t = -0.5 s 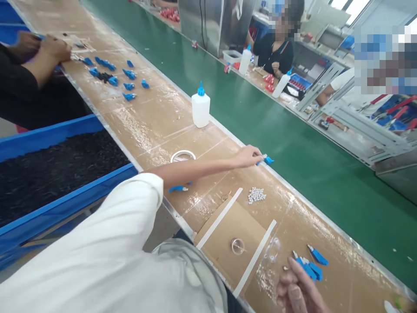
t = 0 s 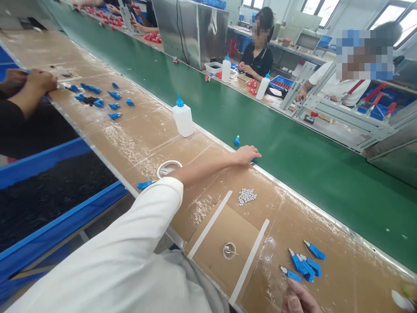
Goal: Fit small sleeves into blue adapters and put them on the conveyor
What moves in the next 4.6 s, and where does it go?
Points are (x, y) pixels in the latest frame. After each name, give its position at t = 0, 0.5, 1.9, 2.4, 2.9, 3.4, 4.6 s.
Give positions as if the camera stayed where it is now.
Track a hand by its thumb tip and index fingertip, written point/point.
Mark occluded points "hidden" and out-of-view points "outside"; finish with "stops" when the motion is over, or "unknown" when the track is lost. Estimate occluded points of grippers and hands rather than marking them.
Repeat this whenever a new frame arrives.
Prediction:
blue adapter with white tip: (255, 160) (260, 199) (224, 236) (214, 216) (209, 221) (213, 234) (214, 238)
thin wooden toothpick: hidden hidden hidden (230, 247) (227, 247) (239, 248) (231, 247)
left hand: (250, 162)/(258, 159) (266, 190)/(267, 192) (230, 236)/(232, 237) (223, 215)/(225, 218) (220, 221)/(223, 220) (226, 232)/(221, 235) (225, 238)/(222, 240)

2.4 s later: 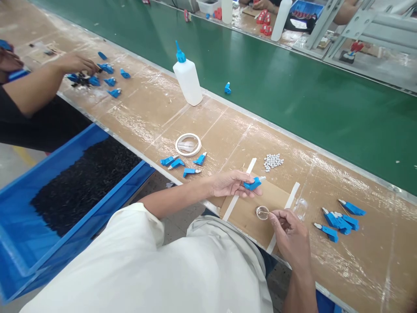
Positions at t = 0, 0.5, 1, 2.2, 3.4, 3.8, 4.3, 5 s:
blue adapter with white tip: (254, 183) (252, 189) (257, 202) (258, 206) (238, 183) stops
thin wooden toothpick: (266, 212) (264, 212) (280, 213) (272, 212) hidden hidden hidden hidden
left hand: (257, 183)/(258, 185) (256, 189)/(257, 188) (264, 199)/(258, 202) (264, 204)/(260, 206) (245, 183)/(239, 188) (245, 181)/(241, 187) stops
right hand: (270, 214)/(270, 219) (267, 215)/(266, 217) (288, 220)/(292, 219) (278, 220)/(280, 221) (273, 172)/(271, 173) (272, 169)/(272, 174) (278, 169)/(274, 160) (291, 170)/(286, 173)

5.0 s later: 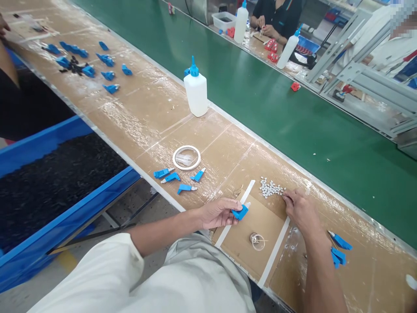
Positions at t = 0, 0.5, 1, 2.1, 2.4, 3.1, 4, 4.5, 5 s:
blue adapter with white tip: (240, 212) (247, 215) (270, 237) (262, 244) (262, 243) (264, 249) (301, 151) (269, 133) (269, 133)
blue adapter with white tip: (340, 241) (340, 241) (340, 241) (340, 241) (340, 241) (340, 241) (340, 241) (340, 241) (342, 250)
small grey sleeve: (283, 193) (289, 218) (285, 241) (264, 244) (265, 240) hidden hidden hidden hidden
left hand: (244, 209)/(239, 210) (250, 210)/(243, 213) (268, 224)/(260, 226) (267, 237)/(260, 236) (267, 239)/(260, 237) (272, 245)/(262, 245) (280, 141)/(279, 144) (337, 244)/(339, 239) (341, 241)/(341, 244)
right hand: (285, 196)/(280, 197) (290, 217)/(290, 217) (288, 243)/(282, 233) (269, 246)/(267, 244) (267, 245)/(265, 241) (268, 248)/(269, 236) (297, 294)/(291, 272) outside/(363, 310) outside

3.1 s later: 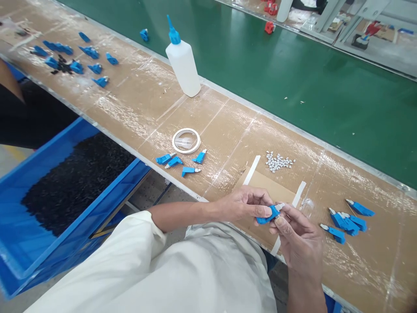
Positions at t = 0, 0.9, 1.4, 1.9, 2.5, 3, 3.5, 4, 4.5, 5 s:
blue adapter with white tip: (269, 214) (310, 103) (268, 86) stops
blue adapter with white tip: (360, 209) (360, 209) (360, 209) (363, 216) (371, 236) (352, 242) (321, 232) (309, 232) (297, 222) (273, 192)
left hand: (280, 212)/(272, 215) (287, 108)/(286, 111) (360, 212)/(362, 208) (365, 209)/(365, 212) (398, 232)/(361, 216) (380, 245)/(332, 214) (342, 232)/(317, 224) (322, 245)/(310, 225) (303, 221)/(301, 222) (279, 193)/(274, 190)
right hand: (278, 217)/(278, 206) (313, 260)/(307, 240) (411, 284)/(392, 274) (405, 299)/(392, 287) (345, 246)/(355, 239) (324, 238)/(346, 230) (331, 231)/(324, 216) (319, 232)/(316, 221) (313, 227)/(301, 209) (287, 217)/(289, 206)

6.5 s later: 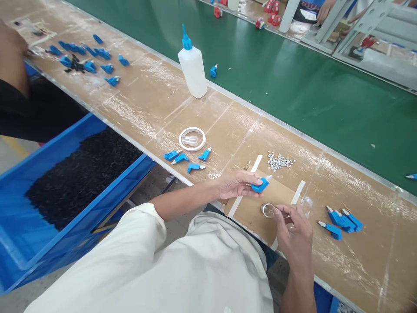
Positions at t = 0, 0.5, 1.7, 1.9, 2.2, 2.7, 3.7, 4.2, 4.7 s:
blue adapter with white tip: (261, 184) (270, 201) (275, 210) (274, 209) (269, 202) (259, 186) (234, 163) (235, 167) (234, 168)
thin wooden toothpick: (273, 211) (302, 218) (290, 214) (291, 213) (294, 216) (241, 205) hidden hidden hidden
left hand: (266, 184)/(262, 183) (274, 197)/(268, 198) (280, 206)/(272, 208) (279, 205)/(271, 207) (270, 198)/(270, 201) (261, 181)/(260, 184) (234, 158)/(233, 160) (236, 162)/(233, 164) (234, 164)/(232, 165)
right hand: (276, 210)/(274, 211) (309, 220)/(308, 221) (298, 223)/(297, 223) (298, 221)/(298, 222) (303, 221)/(301, 219) (295, 215)/(294, 208) (245, 202)/(239, 204) (246, 203)/(240, 202) (282, 221)/(281, 222)

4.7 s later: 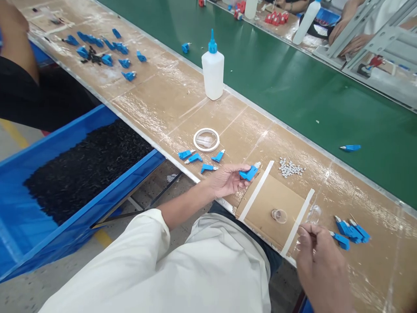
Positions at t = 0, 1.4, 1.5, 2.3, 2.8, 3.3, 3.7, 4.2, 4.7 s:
blue adapter with white tip: (250, 173) (256, 178) (256, 176) (264, 185) (262, 184) (279, 201) (284, 209) (290, 213) (286, 212)
blue adapter with white tip: (351, 148) (345, 142) (349, 165) (352, 206) stops
small grey sleeve: hidden hidden hidden (301, 175) (305, 178) (305, 219) (311, 225) (302, 223) (294, 215)
left hand: (250, 169)/(248, 170) (261, 171)/(257, 178) (260, 169)/(256, 176) (270, 180)/(258, 185) (267, 178)/(258, 183) (289, 197)/(276, 202) (294, 205)/(281, 208) (301, 209)/(287, 211) (296, 208)/(286, 209)
right hand: (298, 229)/(296, 230) (340, 152)/(336, 150) (341, 174)/(338, 172) (301, 174)/(300, 180) (304, 176)/(303, 180) (308, 221)/(300, 217) (317, 225)/(305, 223) (307, 224)/(298, 222) (297, 217)/(292, 214)

